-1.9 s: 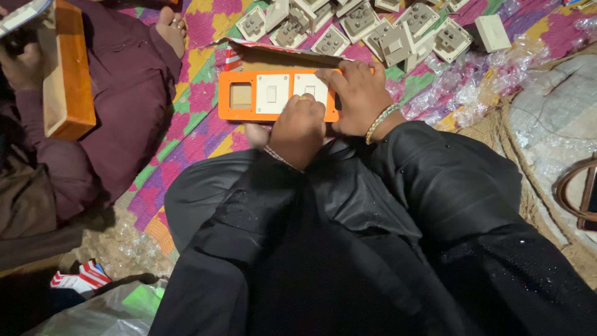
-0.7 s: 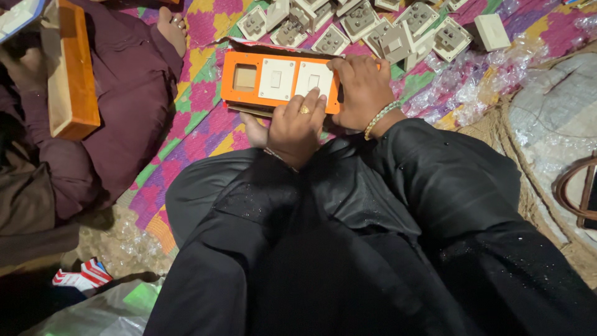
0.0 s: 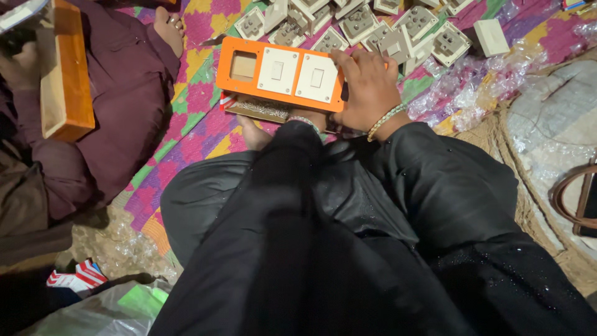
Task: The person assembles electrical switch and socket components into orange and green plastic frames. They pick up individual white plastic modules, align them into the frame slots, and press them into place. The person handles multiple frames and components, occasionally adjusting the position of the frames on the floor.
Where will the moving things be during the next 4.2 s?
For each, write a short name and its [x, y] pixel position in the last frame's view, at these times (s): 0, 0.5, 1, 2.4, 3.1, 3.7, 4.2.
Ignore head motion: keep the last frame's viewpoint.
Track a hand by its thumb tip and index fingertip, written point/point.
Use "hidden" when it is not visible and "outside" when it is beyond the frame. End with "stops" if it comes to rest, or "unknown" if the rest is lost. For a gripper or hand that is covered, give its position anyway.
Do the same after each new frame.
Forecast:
orange switchboard frame: [298, 75] [299, 73] [291, 94] [281, 110] [302, 74] [299, 70] [294, 97]
left hand: [324, 107]/[323, 90] [316, 123]/[319, 120] [283, 112]/[284, 110] [287, 105]/[282, 89] [331, 105]/[328, 91] [321, 114]/[317, 118] [297, 110]/[302, 96]
right hand: [332, 106]/[335, 53] [332, 105]/[337, 53] [331, 115]/[322, 66] [327, 125]/[307, 82] [335, 101]/[340, 50] [337, 102]/[340, 49] [335, 117]/[323, 66]

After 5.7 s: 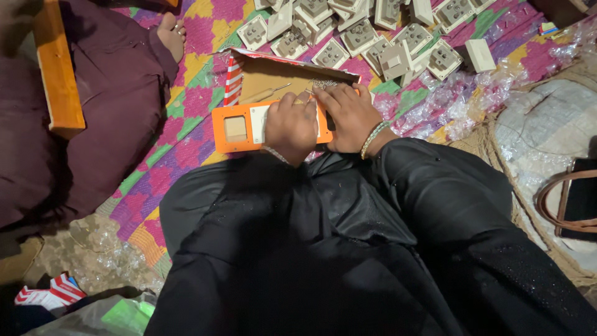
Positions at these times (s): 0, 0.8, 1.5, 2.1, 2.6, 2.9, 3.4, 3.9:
white switch module: [395, 61] [395, 61] [393, 63] [404, 57] [411, 98] [390, 94] hidden hidden
left hand: [315, 115]/[315, 96] [279, 143]/[284, 86] [271, 134]/[281, 90] [274, 137]/[278, 86] [275, 134]/[284, 86] [283, 135]/[285, 84] [275, 143]/[287, 89] [273, 138]/[283, 87]
right hand: [328, 142]/[317, 89] [327, 145]/[316, 93] [406, 63]/[417, 61] [429, 36]/[422, 39] [423, 90]/[416, 79] [390, 60]/[393, 52] [361, 26]/[357, 13] [363, 21]/[359, 1]

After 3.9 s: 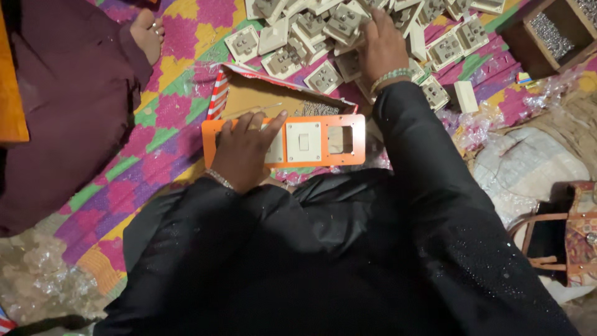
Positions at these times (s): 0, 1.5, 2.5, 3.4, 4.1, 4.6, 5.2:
orange switchboard frame: [284, 143] [293, 134] [293, 137] [295, 136] [294, 136] [293, 135] [298, 134]
white five-pin socket module: hidden [391, 116] [371, 119] [355, 134] stops
left hand: [265, 163]/[283, 113] [276, 163]/[290, 103] [272, 162]/[290, 104] [275, 163]/[290, 103] [273, 161]/[290, 104] [274, 162]/[289, 104] [274, 168]/[283, 104]
right hand: [365, 46]/[365, 26] [413, 116]/[406, 103] [386, 118]/[386, 129] [351, 154]/[365, 109] [355, 159]/[361, 111] [352, 159]/[363, 105] [357, 158]/[359, 98]

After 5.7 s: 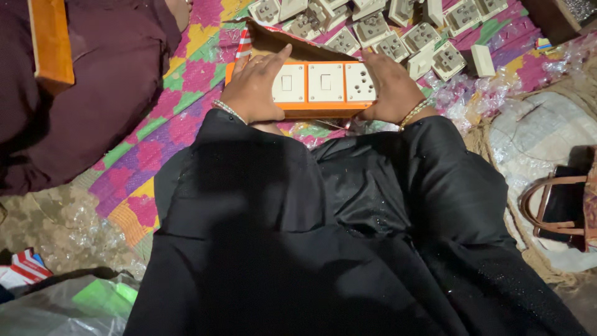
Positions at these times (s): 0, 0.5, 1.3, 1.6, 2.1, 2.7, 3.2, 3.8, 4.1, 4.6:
orange switchboard frame: [306, 87] [313, 53] [316, 55] [314, 58] [311, 64] stops
white five-pin socket module: [361, 82] [370, 59] [363, 67] [362, 70] [359, 74] stops
left hand: [281, 113]/[287, 46] [275, 70]/[295, 14] [297, 83]/[303, 37] [328, 117]/[325, 115] [322, 115]/[319, 116] [335, 117]/[337, 115] [351, 87]/[350, 88] [351, 92]/[348, 86] [345, 111]/[349, 92] [324, 116]/[322, 116]
right hand: [360, 119]/[366, 52] [367, 83]/[383, 24] [361, 98]/[372, 35] [361, 100]/[371, 35] [360, 107]/[373, 39] [359, 105]/[372, 42] [360, 99]/[373, 48] [362, 96]/[371, 51] [358, 95]/[370, 52] [357, 108]/[371, 50]

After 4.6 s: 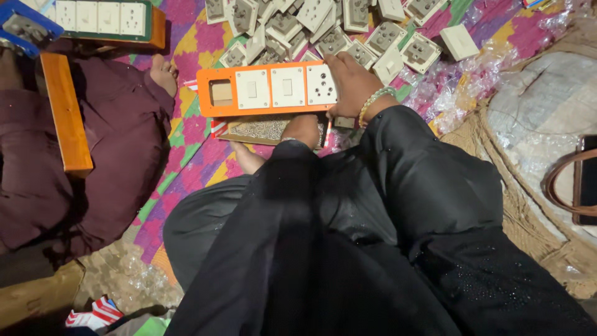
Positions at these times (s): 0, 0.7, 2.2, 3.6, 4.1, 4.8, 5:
left hand: [313, 126]/[313, 124] [330, 118]/[323, 117] [311, 130]/[306, 126] [310, 67]/[306, 66] [317, 79]/[312, 71] [318, 97]/[312, 77] [317, 141]/[313, 140]
right hand: [329, 117]/[327, 55] [338, 74]/[340, 53] [337, 75]/[339, 63] [327, 89]/[339, 60] [327, 91]/[337, 65] [327, 91]/[340, 63] [327, 89]/[337, 59]

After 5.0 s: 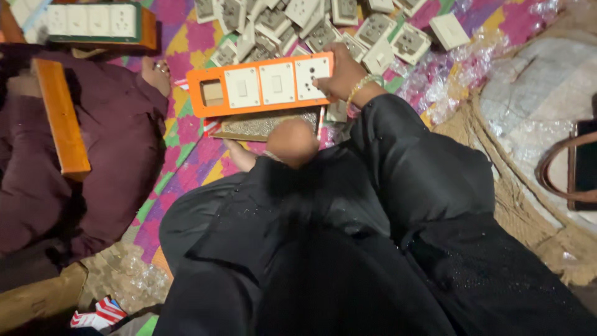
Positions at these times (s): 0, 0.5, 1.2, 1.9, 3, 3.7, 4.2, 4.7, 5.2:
orange switchboard frame: [259, 85] [258, 86] [260, 84] [259, 84] [261, 87] [263, 94] [263, 95] [262, 92] [238, 103]
white five-pin socket module: [312, 78] [310, 80] [318, 74] hidden hidden [319, 89] [328, 84] [331, 87] [310, 95]
white five-pin socket module: [301, 9] [301, 9] [301, 9] [301, 9] [309, 3] [229, 61] [179, 109] [164, 102] [210, 118]
left hand: [309, 136]/[305, 135] [304, 128]/[302, 128] [311, 82]/[310, 80] [325, 73]/[322, 58] [314, 16]/outside [244, 78]/[201, 41] [206, 114]/[153, 92] [193, 112]/[138, 84] [240, 130]/[207, 105]
right hand: [317, 82]/[326, 52] [315, 84]/[325, 54] [321, 85]/[331, 48] [323, 86]/[331, 50] [320, 97]/[324, 66] [324, 95]/[333, 54] [330, 92]/[342, 52] [330, 92]/[344, 60] [305, 100]/[304, 71]

